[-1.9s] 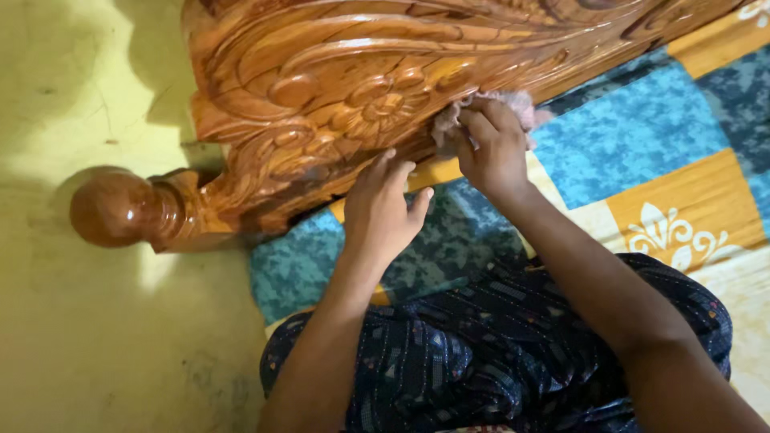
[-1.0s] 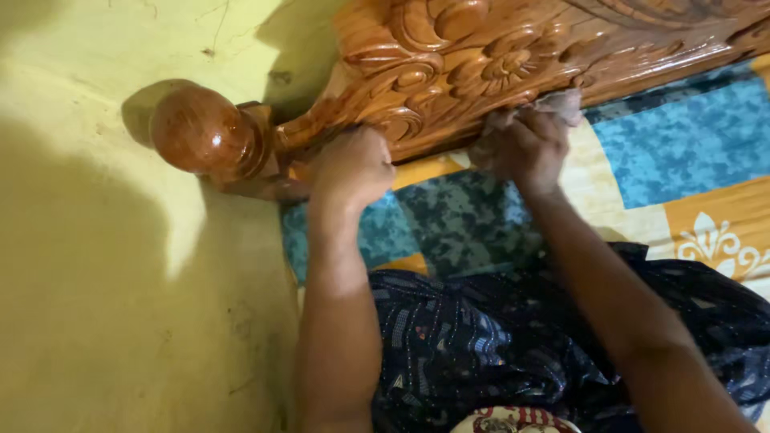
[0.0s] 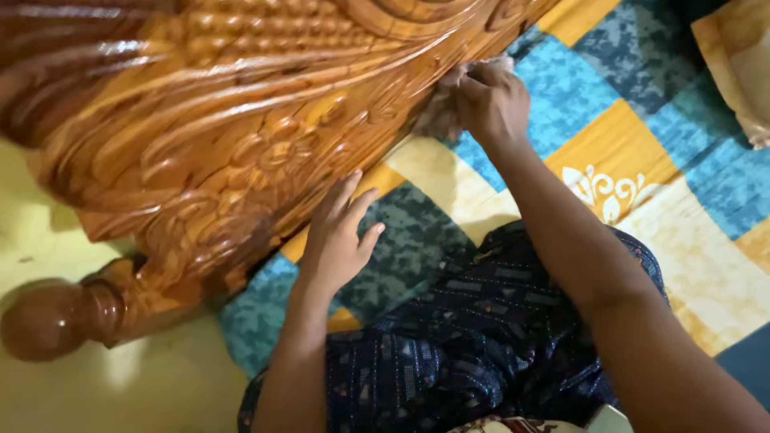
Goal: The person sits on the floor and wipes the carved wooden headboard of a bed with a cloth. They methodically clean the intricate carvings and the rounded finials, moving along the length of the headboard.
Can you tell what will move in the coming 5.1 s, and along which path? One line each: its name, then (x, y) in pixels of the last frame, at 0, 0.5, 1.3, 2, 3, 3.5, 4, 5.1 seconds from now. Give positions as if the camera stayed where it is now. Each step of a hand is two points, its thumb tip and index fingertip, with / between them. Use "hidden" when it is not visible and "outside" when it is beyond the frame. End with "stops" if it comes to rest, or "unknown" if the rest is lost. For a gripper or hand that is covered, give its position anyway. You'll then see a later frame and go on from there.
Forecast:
pinkish-grey cleaning cloth: (455, 94) (474, 84) (478, 71) (459, 94) (389, 148) (291, 226) (300, 233) (424, 107)
left hand: (382, 226)/(375, 191) (387, 227)/(381, 191) (393, 233)/(385, 194) (392, 242)/(382, 200) (353, 241)/(355, 239) (369, 244)/(366, 242) (387, 227)/(379, 226) (359, 216)/(344, 196)
right hand: (455, 92)/(452, 81) (494, 54)/(498, 55) (486, 69)/(493, 50) (468, 95)/(475, 65) (385, 170)/(391, 133) (276, 248)/(284, 220) (297, 247)/(287, 233) (380, 179)/(412, 108)

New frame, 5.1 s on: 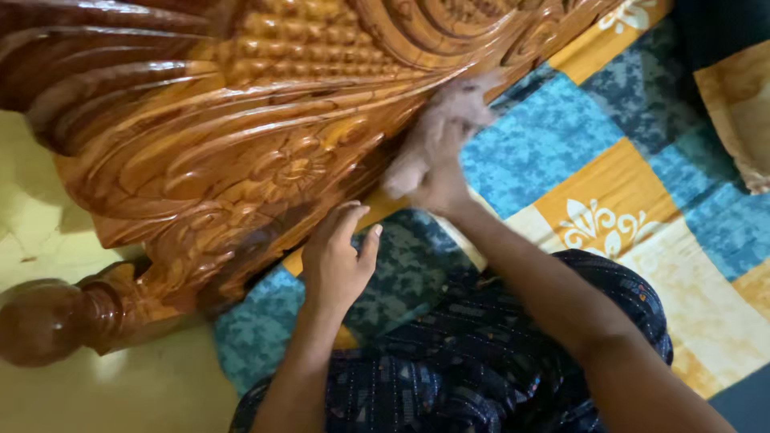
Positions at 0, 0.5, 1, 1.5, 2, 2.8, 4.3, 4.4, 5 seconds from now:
pinkish-grey cleaning cloth: (443, 123) (426, 116) (428, 109) (435, 109) (465, 91) (503, 87) (462, 116) (458, 116) (395, 149)
left hand: (378, 226)/(364, 206) (379, 226)/(366, 205) (379, 224)/(364, 202) (379, 222)/(361, 195) (384, 230)/(366, 195) (412, 266)/(368, 193) (380, 293)/(371, 243) (380, 290)/(369, 242) (370, 285)/(354, 238)
right hand: (396, 190)/(431, 123) (377, 182)/(397, 128) (377, 178)/(394, 122) (402, 157)/(424, 113) (411, 136)/(451, 84) (454, 107)/(502, 74) (405, 166)/(415, 128) (385, 182)/(399, 125) (367, 220)/(368, 162)

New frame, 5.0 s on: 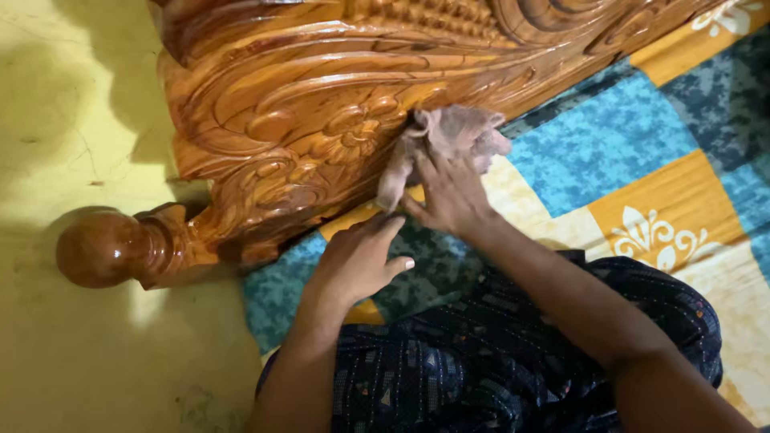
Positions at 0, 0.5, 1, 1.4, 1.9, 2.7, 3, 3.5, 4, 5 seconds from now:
pinkish-grey cleaning cloth: (448, 135) (461, 124) (469, 108) (513, 97) (588, 33) (467, 117) (539, 76) (428, 119) (383, 87) (274, 110)
left hand: (410, 263)/(399, 215) (395, 190)/(382, 173) (406, 191)/(397, 163) (412, 189)/(404, 162) (430, 201)/(418, 170) (417, 195)/(405, 163) (407, 187)/(392, 157) (347, 183)/(332, 151) (223, 201)/(232, 151) (152, 241)/(139, 178)
right hand: (409, 201)/(418, 144) (425, 170)/(428, 129) (425, 165)/(429, 115) (469, 128)/(482, 105) (558, 59)/(581, 42) (432, 157)/(450, 124) (478, 108)/(486, 106) (372, 184)/(370, 136) (324, 171)/(333, 106) (266, 172)/(219, 140)

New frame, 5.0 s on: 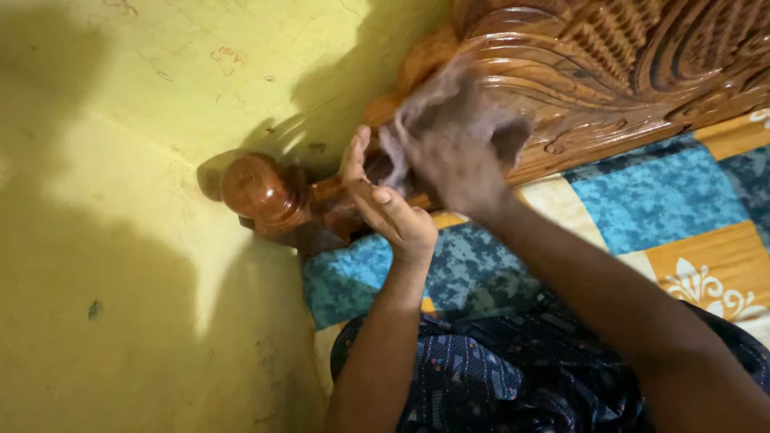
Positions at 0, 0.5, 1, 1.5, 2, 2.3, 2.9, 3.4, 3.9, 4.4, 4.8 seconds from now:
pinkish-grey cleaning cloth: (451, 111) (428, 74) (534, 109) (547, 125) (583, 126) (492, 118) (539, 119) (617, 181) (588, 238) (520, 242) (458, 163)
left hand: (375, 187)/(359, 135) (340, 181)/(336, 132) (427, 179)/(385, 121) (422, 178)/(375, 116) (429, 179)/(385, 112) (426, 183)/(381, 117) (428, 186)/(382, 122) (484, 189)/(455, 161) (540, 218)/(534, 207) (517, 207)/(522, 217) (429, 155)/(422, 151)
right hand: (415, 162)/(399, 124) (373, 137)/(372, 101) (466, 167)/(477, 136) (480, 155)/(491, 104) (520, 136)/(525, 89) (479, 130)/(471, 90) (520, 127)/(517, 100) (636, 177)/(640, 162) (572, 196)/(561, 182) (550, 227)/(530, 211) (600, 191)/(595, 163)

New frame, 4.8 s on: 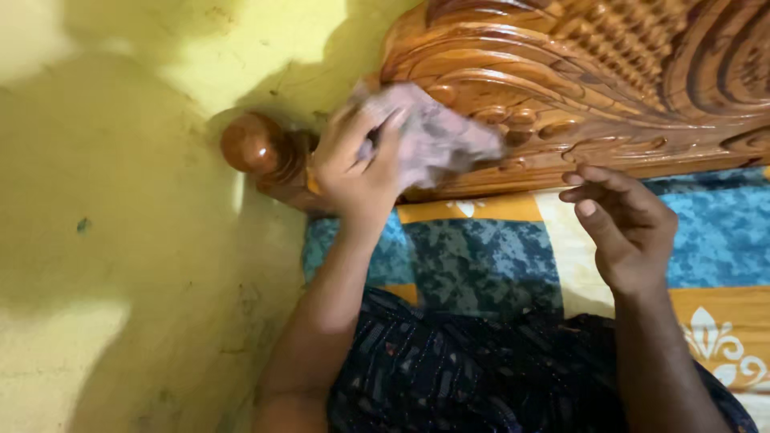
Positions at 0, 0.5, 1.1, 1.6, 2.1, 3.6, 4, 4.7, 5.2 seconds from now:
pinkish-grey cleaning cloth: (423, 135) (431, 121) (422, 131) (485, 78) (620, 131) (642, 139) (682, 161) (686, 166) (574, 166)
left hand: (395, 120)/(388, 114) (396, 78)/(400, 101) (406, 79)/(411, 85) (607, 102)/(607, 91) (669, 160)/(676, 150) (639, 179)/(650, 159) (527, 192)/(548, 156) (413, 105)/(362, 63) (431, 108)/(354, 65)
right hand: (583, 202)/(587, 170) (569, 203)/(569, 177) (615, 193)/(622, 166) (767, 195)/outside outside (666, 183)/(647, 175) (627, 177)/(658, 150) (613, 167)/(629, 161) (510, 188)/(523, 160)

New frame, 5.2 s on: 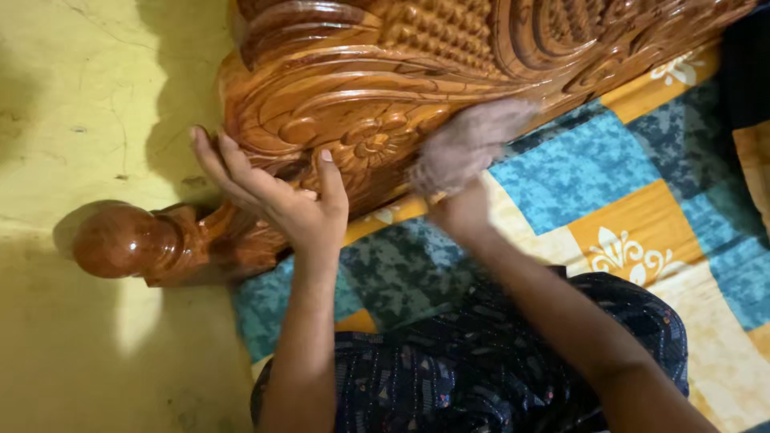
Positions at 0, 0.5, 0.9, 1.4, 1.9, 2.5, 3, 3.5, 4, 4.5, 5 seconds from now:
pinkish-grey cleaning cloth: (469, 144) (429, 159) (430, 129) (415, 158) (398, 143) (324, 160) (350, 129) (384, 91) (488, 132) (422, 106) (511, 145)
left hand: (320, 150)/(225, 142) (328, 159)/(221, 143) (325, 155)/(213, 140) (308, 163)/(209, 140) (234, 207)/(210, 132) (219, 204)/(211, 133) (227, 219)/(207, 138) (253, 210)/(239, 144) (259, 182)/(248, 142) (338, 179)/(267, 160) (366, 170)/(305, 143)
right hand: (426, 184)/(426, 155) (412, 187)/(409, 162) (408, 165)/(410, 135) (377, 210)/(391, 163) (399, 133)/(387, 111) (323, 169)/(321, 162) (290, 179)/(277, 152) (327, 164)/(301, 152) (420, 154)/(427, 132) (374, 171)/(366, 159) (454, 182)/(489, 138)

